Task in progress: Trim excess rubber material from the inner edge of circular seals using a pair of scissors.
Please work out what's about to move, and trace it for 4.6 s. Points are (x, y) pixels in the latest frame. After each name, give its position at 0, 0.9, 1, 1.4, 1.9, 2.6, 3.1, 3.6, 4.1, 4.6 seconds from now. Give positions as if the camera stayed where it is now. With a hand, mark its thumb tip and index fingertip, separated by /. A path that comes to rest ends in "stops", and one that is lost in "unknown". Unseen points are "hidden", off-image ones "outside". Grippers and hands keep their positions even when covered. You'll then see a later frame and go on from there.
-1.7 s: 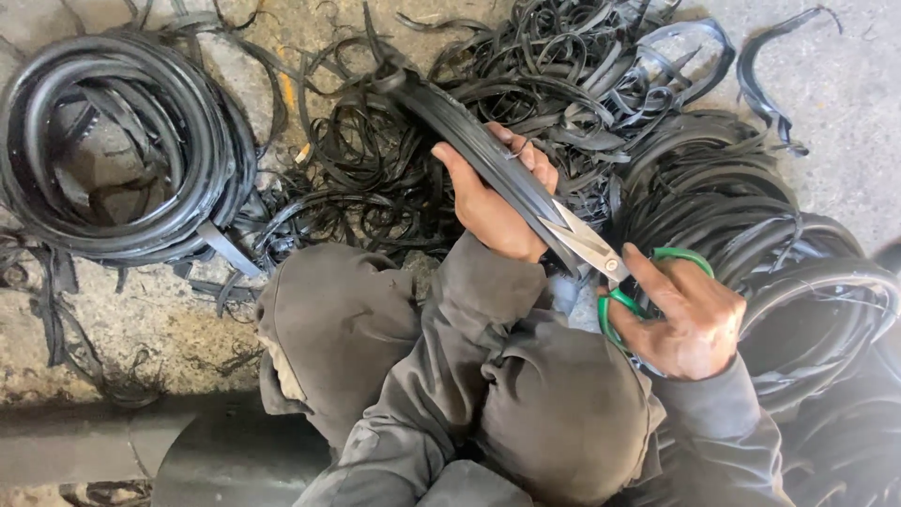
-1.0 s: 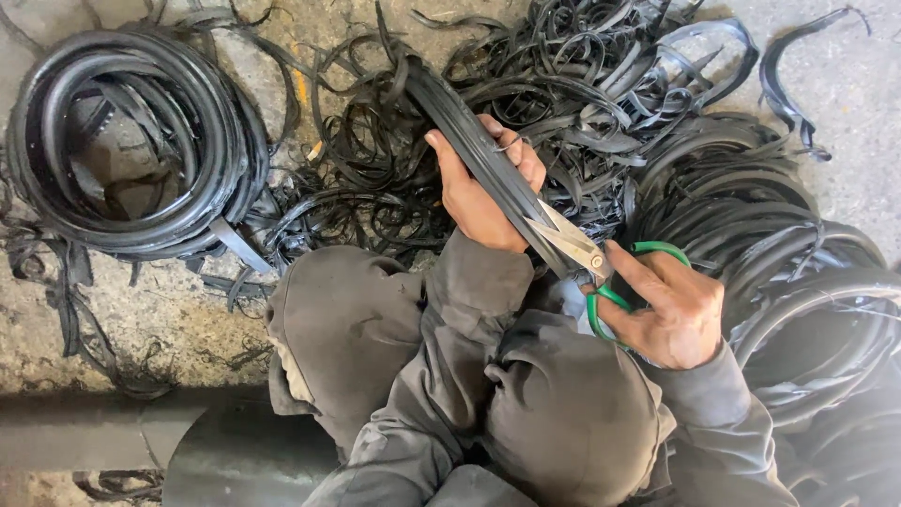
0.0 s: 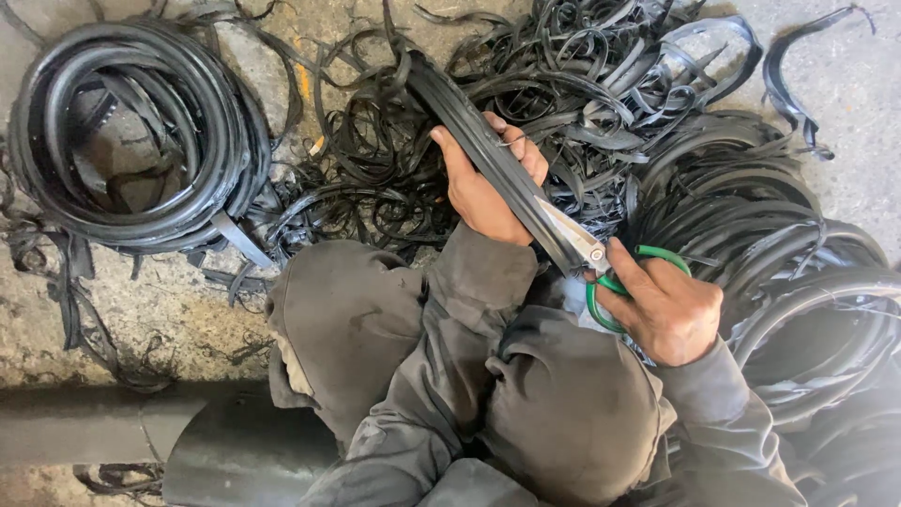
green-handled scissors: (595, 256) (611, 265) (611, 262) (618, 265) (619, 257) (618, 246) (629, 248) (623, 266) (649, 261) (641, 282)
black rubber ring seal: (491, 158) (501, 160) (506, 159) (506, 153) (511, 150) (513, 154) (530, 157) (515, 164) stops
left hand: (430, 131)/(497, 125) (450, 141)/(518, 140) (458, 146)/(527, 145) (471, 153)/(538, 146) (488, 153)/(551, 149) (502, 161)/(562, 154) (527, 168)/(583, 164) (470, 151)/(532, 140) stops
right hand: (598, 290)/(609, 248) (614, 301)/(627, 247) (615, 300)/(628, 245) (614, 303)/(633, 250) (611, 297)/(635, 242) (610, 289)/(634, 237) (620, 288)/(646, 238) (624, 306)/(637, 247) (636, 301)/(659, 246) (638, 318)/(653, 267)

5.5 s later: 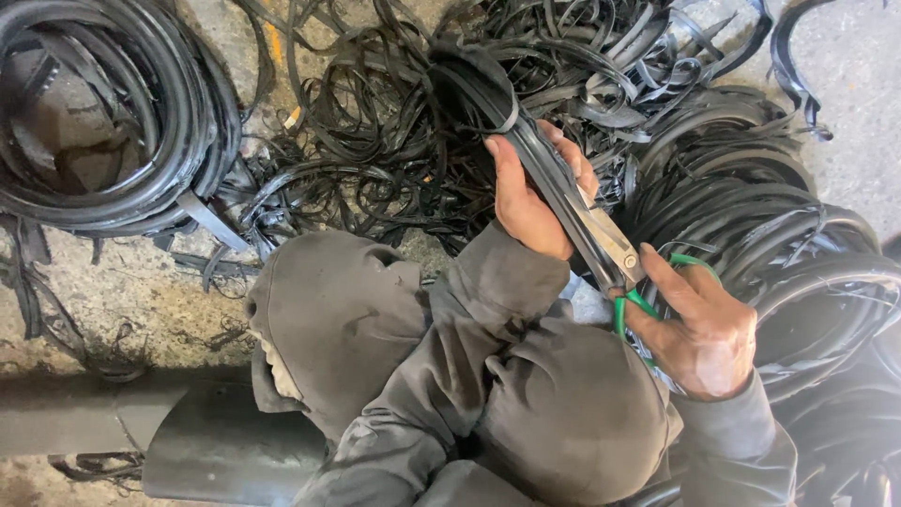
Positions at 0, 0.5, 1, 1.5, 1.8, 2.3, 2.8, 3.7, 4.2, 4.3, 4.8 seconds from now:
green-handled scissors: (629, 262) (626, 256) (641, 263) (635, 259) (633, 255) (635, 248) (633, 244) (633, 239) (639, 274) (639, 277) (616, 260)
black rubber ring seal: (527, 158) (528, 159) (531, 163) (534, 161) (536, 161) (540, 158) (542, 159) (547, 162) (530, 175) (520, 162) (505, 154)
left hand: (481, 142)/(550, 135) (485, 143)/(550, 136) (500, 146)/(565, 142) (508, 149)/(575, 147) (510, 151)/(575, 149) (523, 151)/(578, 147) (532, 152)/(582, 155) (548, 162)/(587, 166) (455, 141)/(528, 124) (447, 143)/(527, 123) (441, 138)/(512, 121)
right hand: (617, 301)/(646, 248) (622, 299)/(644, 243) (631, 298)/(659, 245) (621, 300)/(654, 249) (618, 296)/(651, 247) (626, 287)/(655, 237) (628, 284)/(650, 241) (623, 276)/(649, 234) (630, 312)/(656, 257) (630, 311)/(658, 258) (611, 293)/(634, 243)

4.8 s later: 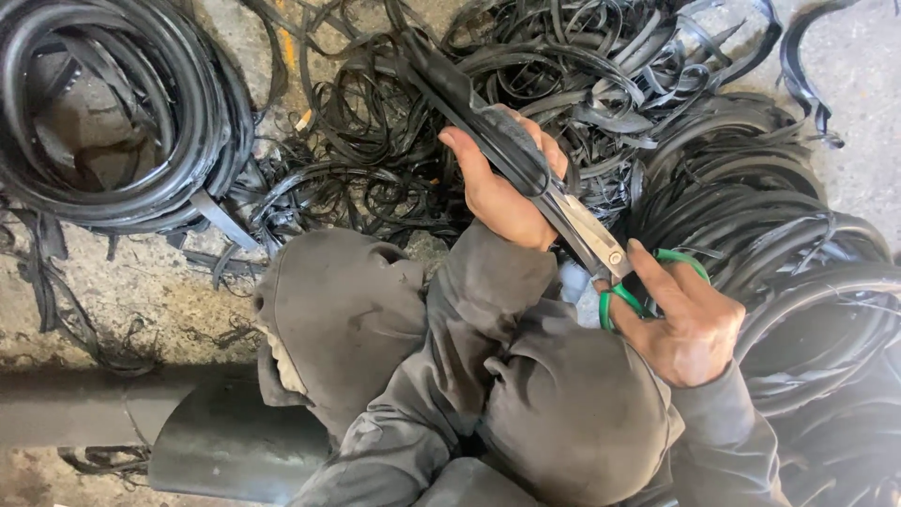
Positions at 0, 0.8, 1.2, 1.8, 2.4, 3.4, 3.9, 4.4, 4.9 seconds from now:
green-handled scissors: (615, 259) (611, 254) (612, 251) (612, 249) (614, 246) (616, 237) (610, 230) stops
black rubber ring seal: (503, 152) (503, 141) (511, 138) (515, 132) (528, 138) (536, 138) (531, 138) (536, 140) (536, 146)
left hand: (438, 136)/(509, 118) (448, 133)/(523, 122) (459, 133)/(531, 127) (483, 138)/(549, 136) (514, 149)/(558, 140) (523, 152)/(563, 145) (527, 149)/(567, 147) (542, 153)/(578, 166) (544, 153)/(577, 165)
right hand: (610, 292)/(633, 242) (605, 291)/(627, 239) (601, 290)/(626, 235) (604, 286)/(632, 236) (601, 280)/(631, 232) (599, 271)/(632, 224) (596, 266)/(625, 220) stops

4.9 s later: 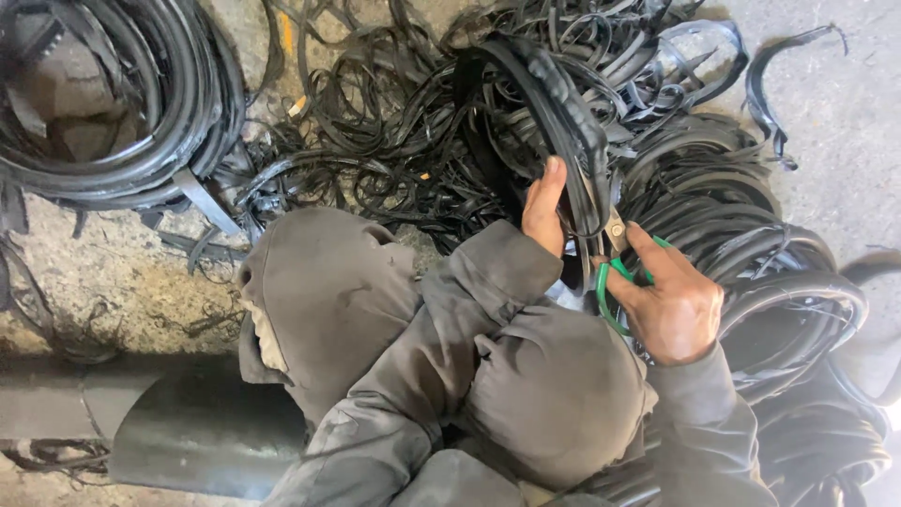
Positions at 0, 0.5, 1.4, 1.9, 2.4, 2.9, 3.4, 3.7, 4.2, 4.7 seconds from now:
green-handled scissors: (615, 231) (606, 232) (631, 212) (635, 230) (654, 258) (653, 269) (761, 301) (690, 229) (591, 228) (835, 255)
black rubber ring seal: (543, 155) (537, 148) (550, 147) (553, 154) (566, 161) (553, 146) (564, 142) (568, 137) (581, 140) (544, 156)
left hand: (551, 162)/(582, 175) (577, 165)/(587, 160) (599, 146)/(602, 133) (568, 145)/(588, 140) (509, 120)/(577, 107) (505, 116)/(579, 125) (541, 107)/(593, 108) (545, 109)/(596, 113) (566, 118)/(595, 131) (465, 128)/(513, 142)
right hand: (601, 265)/(636, 224) (608, 278)/(628, 226) (761, 284)/(743, 255) (648, 278)/(663, 231) (652, 300)/(681, 253) (654, 315)/(678, 262) (720, 351)/(744, 313) (630, 277)/(713, 212) (600, 263)/(619, 207) (807, 266)/(857, 216)

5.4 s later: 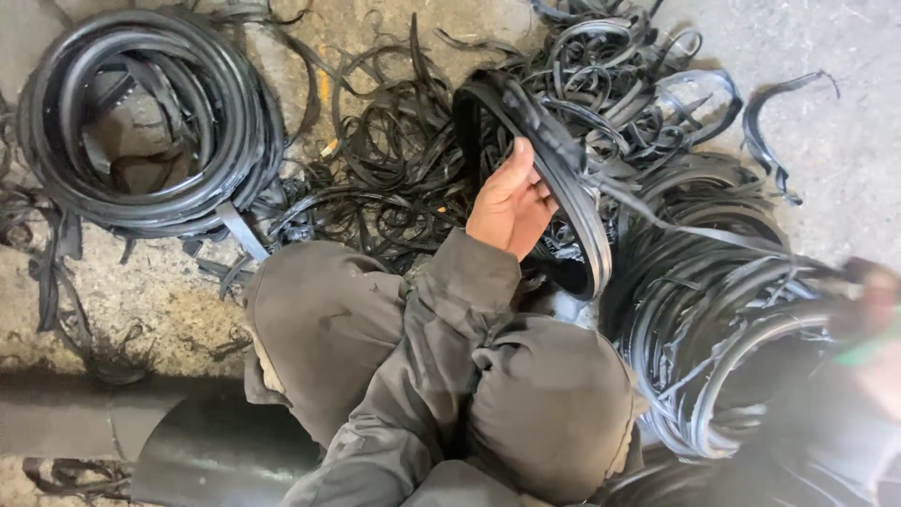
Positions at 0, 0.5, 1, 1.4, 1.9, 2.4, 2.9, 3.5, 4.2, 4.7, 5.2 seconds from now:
green-handled scissors: (876, 327) (661, 320) (645, 293) (644, 281) (641, 279) (624, 284) (619, 278) (620, 278) (629, 281) (628, 277) (625, 268)
black rubber ring seal: (535, 183) (541, 168) (546, 176) (548, 182) (551, 181) (522, 172) (524, 172) (529, 172) (535, 169) (542, 167) (545, 167)
left hand: (518, 144)/(553, 145) (523, 136)/(567, 127) (542, 158)/(579, 153) (561, 177)/(595, 162) (553, 170)/(599, 164) (486, 156)/(549, 144) (485, 146)/(544, 136) (498, 149)/(563, 152) (523, 150)/(597, 156) (536, 155)/(607, 158) (549, 157)/(612, 165)
right hand: (862, 283)/outside (662, 355)/(676, 306) (637, 334)/(652, 283) (625, 316)/(657, 269) (617, 311)/(656, 268) (605, 315)/(639, 268) (613, 318)/(633, 264) (603, 314)/(633, 266) (609, 311)/(640, 269) (606, 306)/(639, 266) (608, 299)/(638, 257)

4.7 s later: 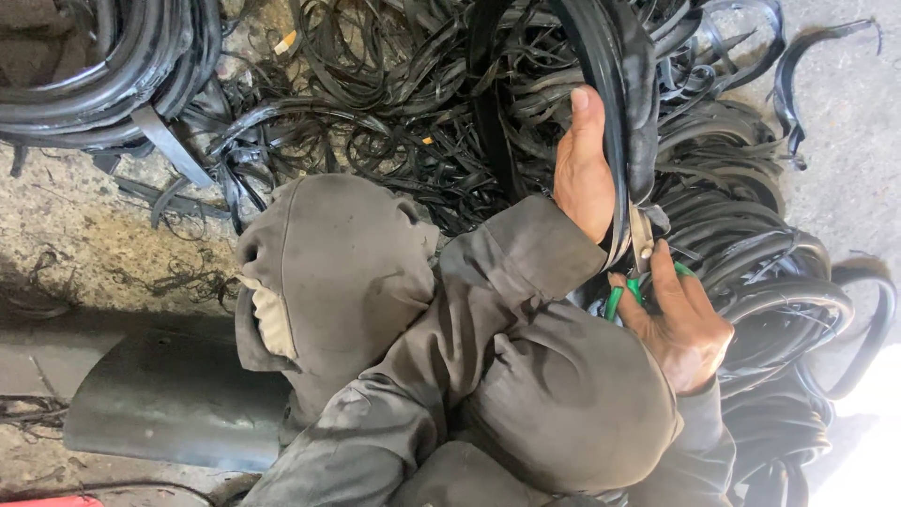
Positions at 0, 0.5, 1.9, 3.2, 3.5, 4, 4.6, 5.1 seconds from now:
green-handled scissors: (646, 251) (644, 240) (648, 275) (627, 253) (629, 248) (628, 240) (629, 228) (621, 243)
black rubber ring seal: (570, 115) (571, 115) (543, 144) (538, 138) (539, 136) (539, 135) (544, 139) (537, 152)
left hand: (572, 99)/(644, 114) (583, 104)/(643, 123) (490, 108)/(575, 100) (516, 109)/(582, 116) (526, 112)/(597, 122) (538, 117)/(600, 130) (548, 126)/(600, 161) (501, 108)/(562, 112)
right hand: (616, 279)/(663, 240) (618, 272)/(662, 231) (628, 304)/(672, 261) (605, 286)/(645, 241) (606, 282)/(648, 239) (605, 275)/(643, 230) (608, 265)/(644, 220) (605, 284)/(622, 253)

